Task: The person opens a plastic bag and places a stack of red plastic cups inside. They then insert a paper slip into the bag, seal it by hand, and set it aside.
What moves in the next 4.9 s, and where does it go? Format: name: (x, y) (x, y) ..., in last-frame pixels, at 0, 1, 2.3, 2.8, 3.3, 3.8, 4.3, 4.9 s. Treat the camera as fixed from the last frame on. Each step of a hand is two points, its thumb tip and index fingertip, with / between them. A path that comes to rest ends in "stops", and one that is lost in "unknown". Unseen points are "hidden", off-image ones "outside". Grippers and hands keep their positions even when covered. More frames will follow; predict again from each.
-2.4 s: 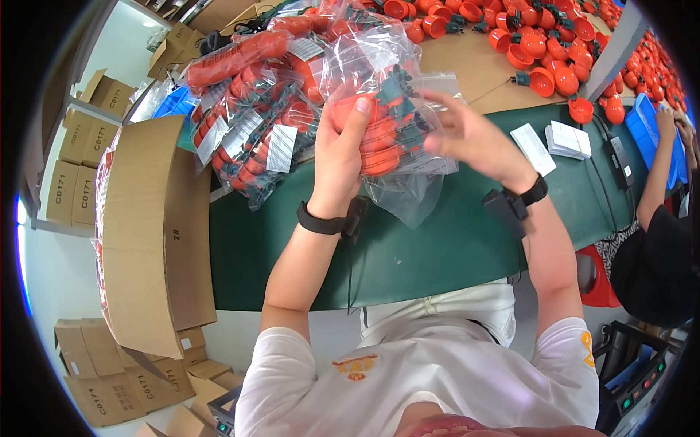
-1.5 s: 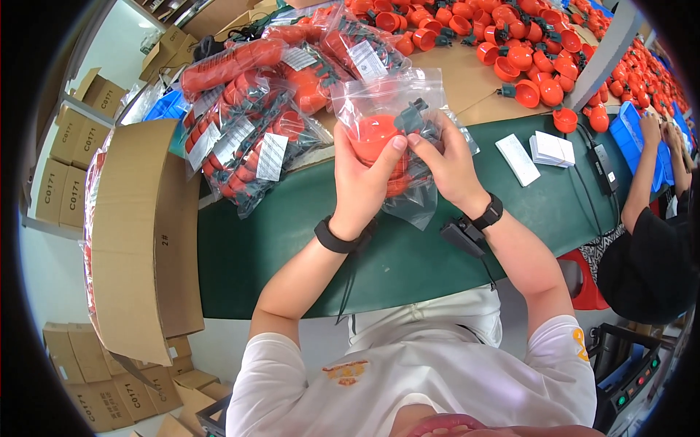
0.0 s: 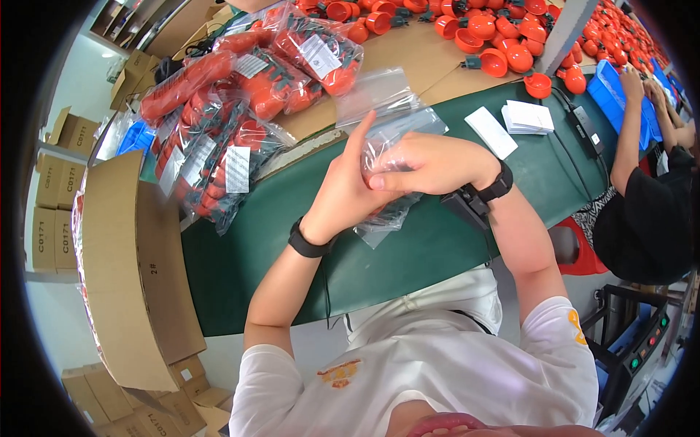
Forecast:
clear plastic bag of stacked red cups: (385, 180) (360, 165) (367, 165) (367, 171) (368, 169) (375, 182) (388, 169) (389, 143)
red plastic cup with dark valve: hidden (432, 112) (357, 135) (355, 131) (353, 127) (367, 143) (387, 145) (392, 110)
left hand: (404, 188)/(370, 111) (380, 171)/(340, 94) (377, 151)/(352, 119) (365, 140)/(358, 114) (358, 134)/(359, 117) (386, 158)/(374, 124) (392, 174)/(366, 113) (402, 172)/(379, 123)
right hand: (377, 185)/(387, 183) (428, 78)/(430, 59) (404, 112)/(404, 110) (397, 141)/(397, 97) (408, 111)/(403, 98) (383, 159)/(386, 149) (390, 135)/(402, 143) (370, 91)/(384, 86)

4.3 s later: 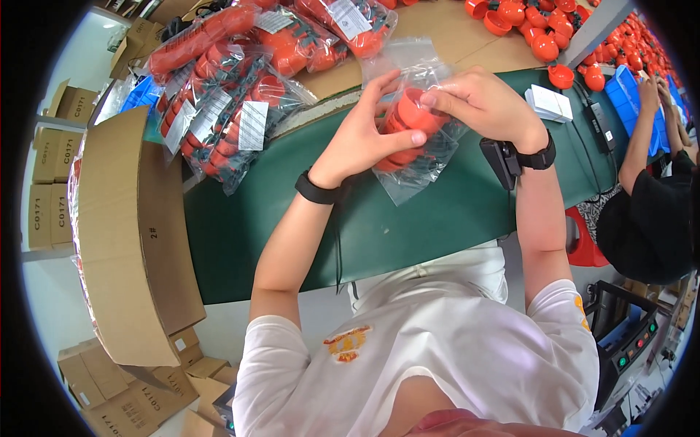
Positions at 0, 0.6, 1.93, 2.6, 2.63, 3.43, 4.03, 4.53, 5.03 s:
clear plastic bag of stacked red cups: (418, 133) (422, 107) (362, 76) (352, 71) (353, 69) (376, 89) (379, 94) (382, 84) (380, 84)
red plastic cup with dark valve: (419, 109) (424, 77) (355, 67) (341, 75) (342, 73) (364, 81) (365, 92) stops
left hand: (423, 139)/(396, 77) (430, 139)/(407, 88) (377, 79)/(369, 62) (375, 86)/(345, 60) (378, 87)/(344, 58) (402, 99)/(358, 61) (401, 102)/(362, 69) (398, 106)/(351, 67) (398, 104)/(351, 64)
right hand: (426, 99)/(433, 109) (415, 53)/(424, 51) (382, 88)/(404, 49) (373, 77)/(387, 55) (373, 75)/(389, 54) outside (352, 58)/(374, 73) (524, 23)/outside outside

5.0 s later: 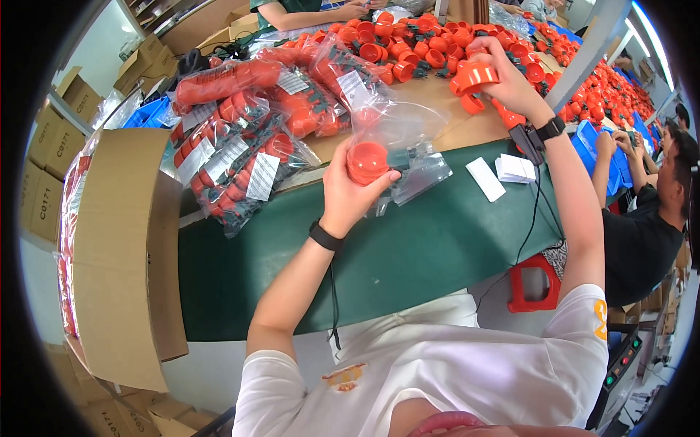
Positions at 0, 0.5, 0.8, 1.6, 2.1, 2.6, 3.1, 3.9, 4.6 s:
clear plastic bag of stacked red cups: (383, 155) (401, 163) (407, 157) (380, 159) (380, 151) (371, 154) (364, 150) (355, 144) (359, 142)
red plastic cup with dark valve: (367, 160) (387, 166) hidden hidden hidden hidden hidden hidden hidden
red plastic cup with dark valve: (476, 76) (435, 146) (411, 143) (369, 140) (360, 137) (345, 140) (336, 136) (336, 138) (346, 145)
left hand: (396, 173)/(361, 135) (415, 187)/(379, 137) (416, 186)/(380, 135) (392, 156)/(372, 129) (383, 146)/(359, 128) (357, 132)/(351, 129) (347, 130)/(337, 126) (352, 139)/(338, 126) (365, 148)/(343, 125)
right hand: (475, 81)/(467, 53) (452, 136)/(449, 122) (425, 135)/(442, 133) (398, 113)/(395, 71) (399, 136)/(394, 114) (404, 129)/(391, 119) (406, 135)/(392, 131) (392, 157)/(393, 141) (371, 125)/(373, 124)

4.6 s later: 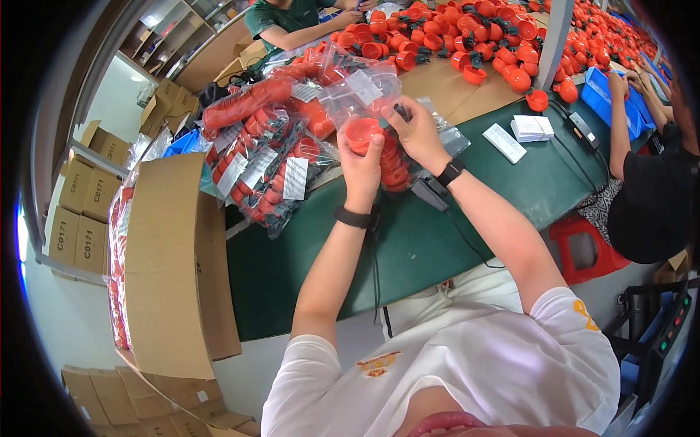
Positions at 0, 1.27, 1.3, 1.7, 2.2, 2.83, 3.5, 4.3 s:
clear plastic bag of stacked red cups: (374, 129) (379, 135) (378, 136) (382, 133) (389, 136) (395, 136) (382, 137) (384, 134)
red plastic cup with dark valve: (362, 133) (368, 138) (369, 138) (370, 133) (377, 136) (388, 134) hidden hidden
red plastic cup with dark valve: (475, 74) (475, 74) (461, 75) (460, 75) (449, 80) (284, 162) (331, 149) (335, 142)
left hand: (378, 132)/(357, 117) (379, 138)/(352, 120) (380, 138)/(352, 119) (388, 136)/(355, 114) (394, 138)/(361, 115) (411, 140)/(373, 109) (391, 128)/(361, 109) (384, 129)/(355, 112)
right hand: (380, 110)/(383, 110) (481, 74)/(469, 62) (482, 76)/(470, 64) (484, 85)/(484, 79) (472, 92)/(473, 81) (433, 85)/(420, 73) (383, 95)/(386, 85) (385, 113)/(389, 100)

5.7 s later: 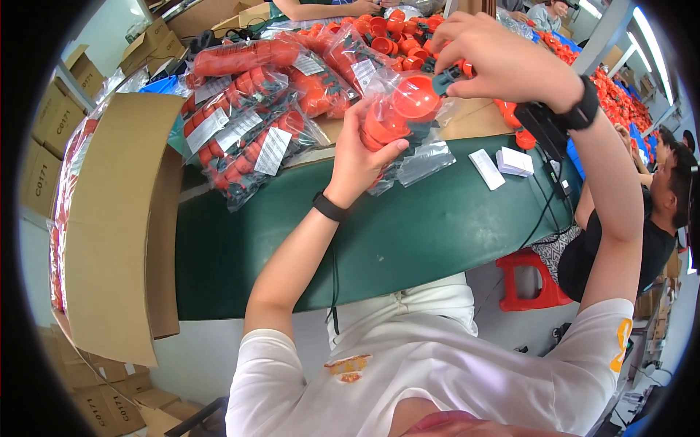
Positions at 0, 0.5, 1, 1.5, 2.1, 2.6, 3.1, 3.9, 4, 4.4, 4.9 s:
clear plastic bag of stacked red cups: (394, 131) (377, 128) (372, 125) (357, 117) (363, 118) (339, 114) (343, 109) (349, 107) (347, 110) stops
red plastic cup with dark valve: (417, 97) (370, 95) (363, 91) (332, 86) (341, 92) (294, 92) (294, 88) (303, 84) (297, 85) (304, 85) (298, 85)
left hand: (409, 143)/(374, 100) (385, 123)/(354, 100) (380, 118)/(353, 94) (357, 101)/(339, 88) (360, 107)/(349, 99) (314, 102)/(315, 94) (327, 104)/(310, 90) (330, 106)/(314, 87) (323, 106)/(317, 88) (317, 102)/(322, 88) (311, 101)/(323, 89)
right hand: (457, 82)/(445, 62) (412, 71)/(406, 69) (401, 71)/(399, 64) (416, 90)/(407, 74) (378, 141)/(399, 117) (372, 170)/(372, 132) (379, 163)/(372, 137) (393, 159)/(380, 122) (391, 157)/(382, 121) (395, 147)/(378, 123) (390, 154)/(376, 127)

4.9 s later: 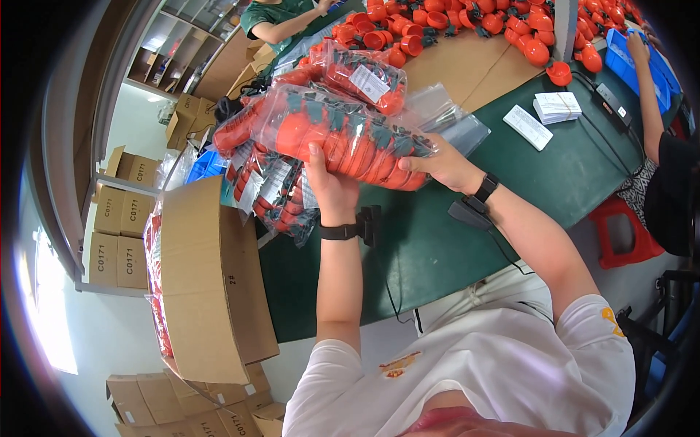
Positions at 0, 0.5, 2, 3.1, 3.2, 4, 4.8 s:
clear plastic bag of stacked red cups: (343, 138) (354, 137) (373, 146) (381, 146) (380, 145) (381, 145) (392, 151)
red plastic cup with dark valve: (293, 134) (307, 131) (331, 122) (351, 129) (352, 128) (356, 127) (380, 134)
white paper slip: (527, 127) (527, 127) (527, 127) (527, 127) (527, 127) (525, 125) (389, 47)
left hand: (308, 145)/(321, 123) (320, 138)/(331, 122) (345, 132)/(343, 122) (362, 149)/(350, 122) (364, 148)/(351, 121) (371, 146)/(357, 120) (401, 160)/(372, 114)
right hand: (400, 162)/(384, 135) (398, 159)/(395, 119) (416, 106)/(388, 126) (534, 118)/(513, 98) (539, 121)/(514, 101) (540, 134)/(521, 119) (430, 27)/outside

